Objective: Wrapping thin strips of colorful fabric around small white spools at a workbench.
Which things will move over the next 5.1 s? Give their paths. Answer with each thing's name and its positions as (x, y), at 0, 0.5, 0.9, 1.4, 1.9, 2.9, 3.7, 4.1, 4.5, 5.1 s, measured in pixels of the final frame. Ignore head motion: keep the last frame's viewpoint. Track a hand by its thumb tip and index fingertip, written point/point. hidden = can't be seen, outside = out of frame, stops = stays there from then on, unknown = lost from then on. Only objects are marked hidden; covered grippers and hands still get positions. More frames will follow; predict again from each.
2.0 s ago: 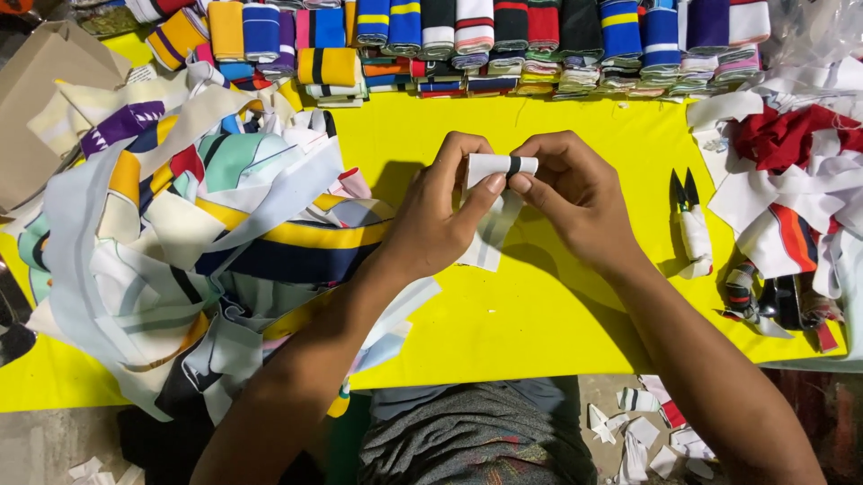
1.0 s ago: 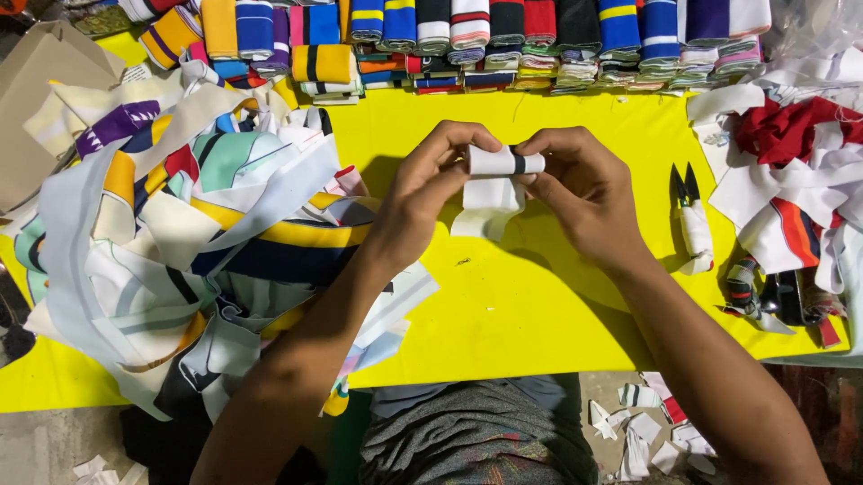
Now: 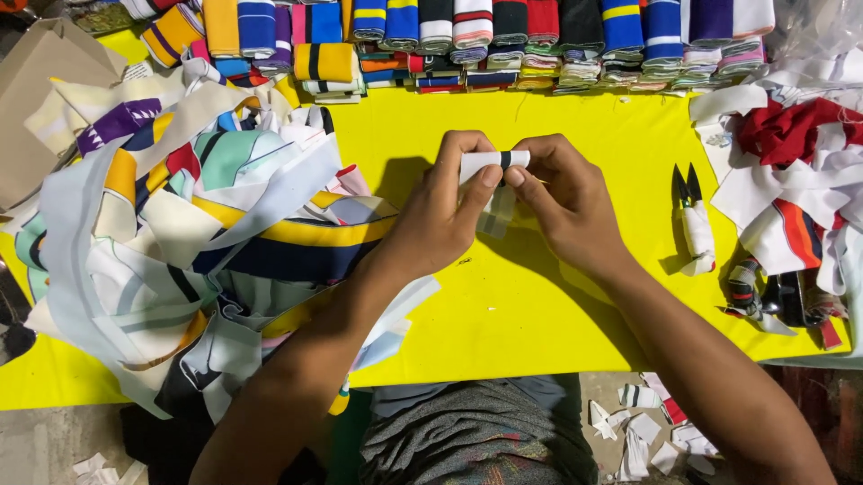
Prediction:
left hand: (490, 172)/(494, 158) (491, 161)/(492, 152) (492, 172)/(487, 150) (479, 179)/(495, 151) (494, 180)/(505, 146) (496, 181)/(502, 151) (492, 174)/(495, 139) (492, 169)/(494, 154) (483, 159)/(491, 144) (496, 178)/(499, 149)
right hand: (517, 175)/(512, 159) (512, 174)/(504, 150) (523, 176)/(518, 150) (532, 174)/(531, 145) (523, 171)/(515, 140) (525, 176)/(523, 146) (522, 175)/(513, 145) (520, 171)/(512, 149) (516, 171)/(501, 123) (518, 175)/(519, 148)

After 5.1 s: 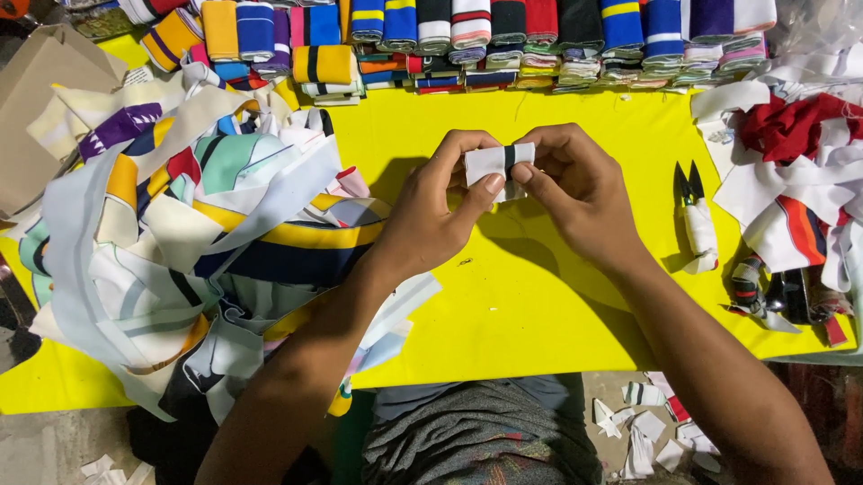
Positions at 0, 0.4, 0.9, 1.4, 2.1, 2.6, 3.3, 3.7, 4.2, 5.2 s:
white fabric strip with black stripe: (500, 166) (500, 165) (502, 167) (501, 161) (501, 164) (474, 157) (293, 5) (295, 17) stops
left hand: (495, 179)/(498, 150) (493, 174)/(497, 149) (507, 182)/(503, 146) (499, 171)/(495, 143) (496, 170)/(496, 147) (471, 156)/(470, 128) (268, 59)/(257, 37) (292, 57)/(273, 16) (304, 72)/(293, 37) (288, 54)/(287, 21)
right hand: (518, 175)/(518, 148) (521, 174)/(522, 142) (522, 178)/(524, 146) (523, 175)/(525, 132) (516, 172)/(518, 133) (503, 161)/(511, 128) outside outside/(326, 8) (330, 1)/outside (320, 12)/(322, 5)

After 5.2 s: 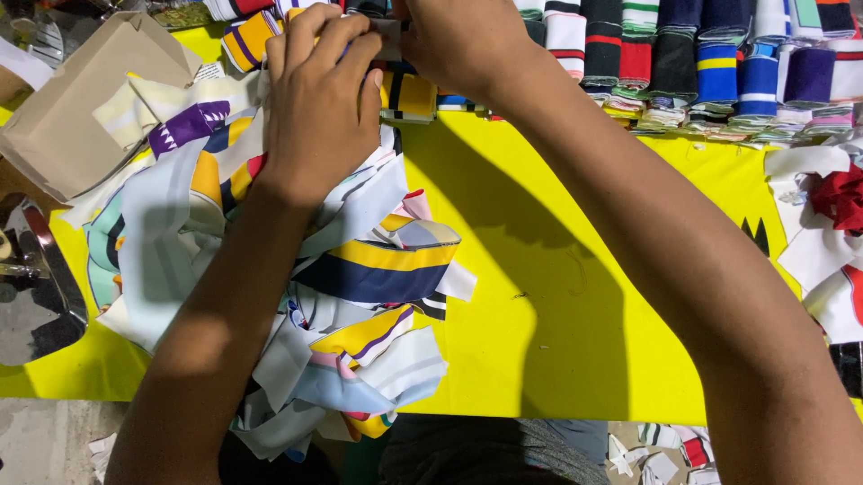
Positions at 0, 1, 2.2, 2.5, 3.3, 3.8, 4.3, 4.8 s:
white fabric strip with black stripe: (388, 39) (405, 46) stops
blue fabric strip with white edges: hidden hidden hidden hidden hidden (173, 191) (298, 205) (298, 205)
heap of colorful fabric strips: (283, 264) (283, 264) (283, 264) (283, 264) (256, 282) (112, 327) (229, 293) (247, 283)
left hand: (377, 71)/(383, 39) (389, 104)/(389, 69) (374, 96)/(369, 80) (310, 243)/(286, 205) (267, 318)/(192, 251) outside (272, 377)/(111, 306) (240, 300)/(156, 279)
right hand: (404, 28)/(409, 22) (428, 103)/(421, 79) (418, 136)/(421, 109) (357, 333)/(349, 219) (342, 265)/(309, 232) (281, 191)/(197, 137) (341, 375)/(306, 249) (376, 276)/(358, 244)

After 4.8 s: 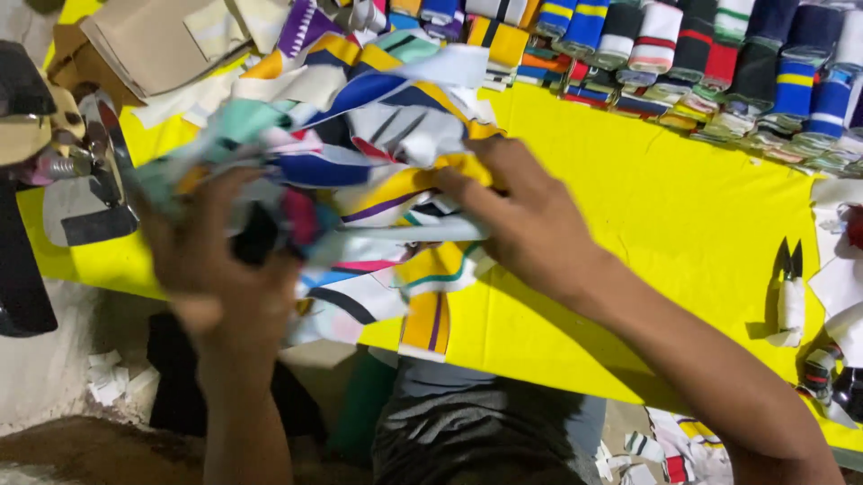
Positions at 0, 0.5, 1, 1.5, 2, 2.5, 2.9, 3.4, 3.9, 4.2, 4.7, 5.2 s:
blue fabric strip with white edges: (361, 92) (361, 92) (361, 92) (361, 92) (473, 122) (767, 170) outside outside outside (755, 190) (774, 192) (758, 201)
heap of colorful fabric strips: (330, 189) (371, 184) (384, 188) (403, 188) (404, 194) (398, 193) (406, 184) stops
left hand: (317, 205)/(247, 166) (344, 220)/(308, 126) (412, 191)/(405, 121) (431, 154)/(401, 68) (439, 127)/(443, 86) (438, 144)/(434, 107) (575, 205)/(579, 164) (704, 209)/(709, 196) (627, 175)/(681, 137) (659, 208)/(691, 174) (667, 182)/(673, 173) (661, 207)/(669, 152)
right hand: (446, 211)/(434, 177) (542, 266)/(508, 190) (467, 242)/(440, 187) (548, 199)/(537, 188) (467, 130)/(468, 117) (740, 205)/(766, 199) outside outside/(848, 205) (826, 180)/(812, 192) (639, 226)/(624, 233) (651, 212)/(675, 154) (665, 203)/(651, 212)

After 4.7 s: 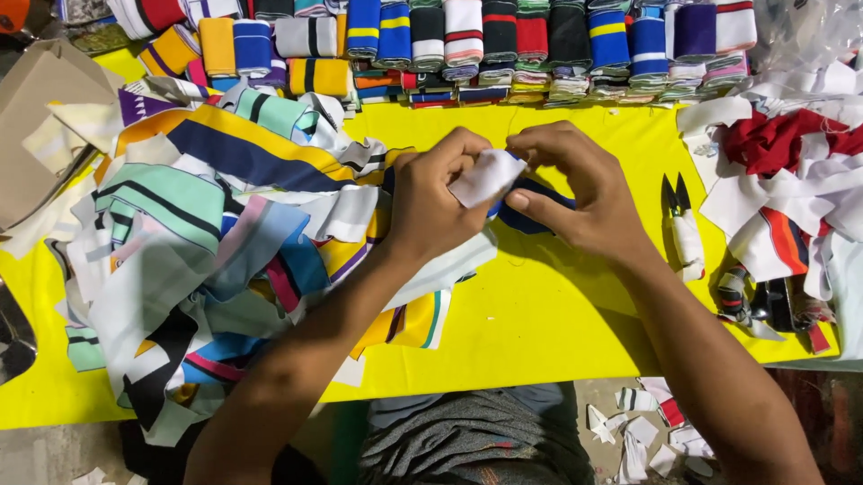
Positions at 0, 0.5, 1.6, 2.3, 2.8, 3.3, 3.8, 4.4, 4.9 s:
blue fabric strip with white edges: (499, 186) (514, 192) (515, 188) (511, 168) (512, 169) (511, 174) (508, 166) stops
left hand: (502, 169)/(502, 160) (509, 192)/(498, 139) (486, 170)/(515, 154) (500, 169)/(501, 158) (497, 168)/(503, 152) (482, 171)/(505, 156) (502, 169)/(496, 136) (499, 165)/(502, 154) (496, 164)/(496, 155)
right hand: (511, 197)/(509, 137) (530, 181)/(518, 194) (522, 174)/(515, 164) (525, 168)/(520, 152) (526, 169)/(523, 150) (537, 168)/(525, 166) (520, 175)/(516, 156) (518, 171)/(516, 143) (520, 174)/(519, 152)

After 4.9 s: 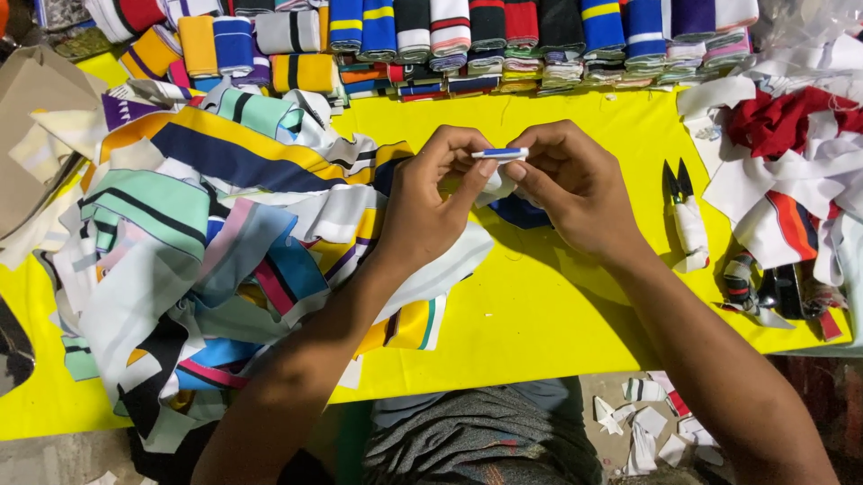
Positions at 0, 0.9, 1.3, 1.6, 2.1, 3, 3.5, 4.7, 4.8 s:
left hand: (488, 161)/(488, 151) (491, 165)/(482, 130) (491, 163)/(491, 144) (494, 162)/(491, 148) (492, 165)/(494, 153) (493, 169)/(494, 152) (494, 174)/(496, 159) (499, 177)/(496, 151) (496, 172)/(493, 152)

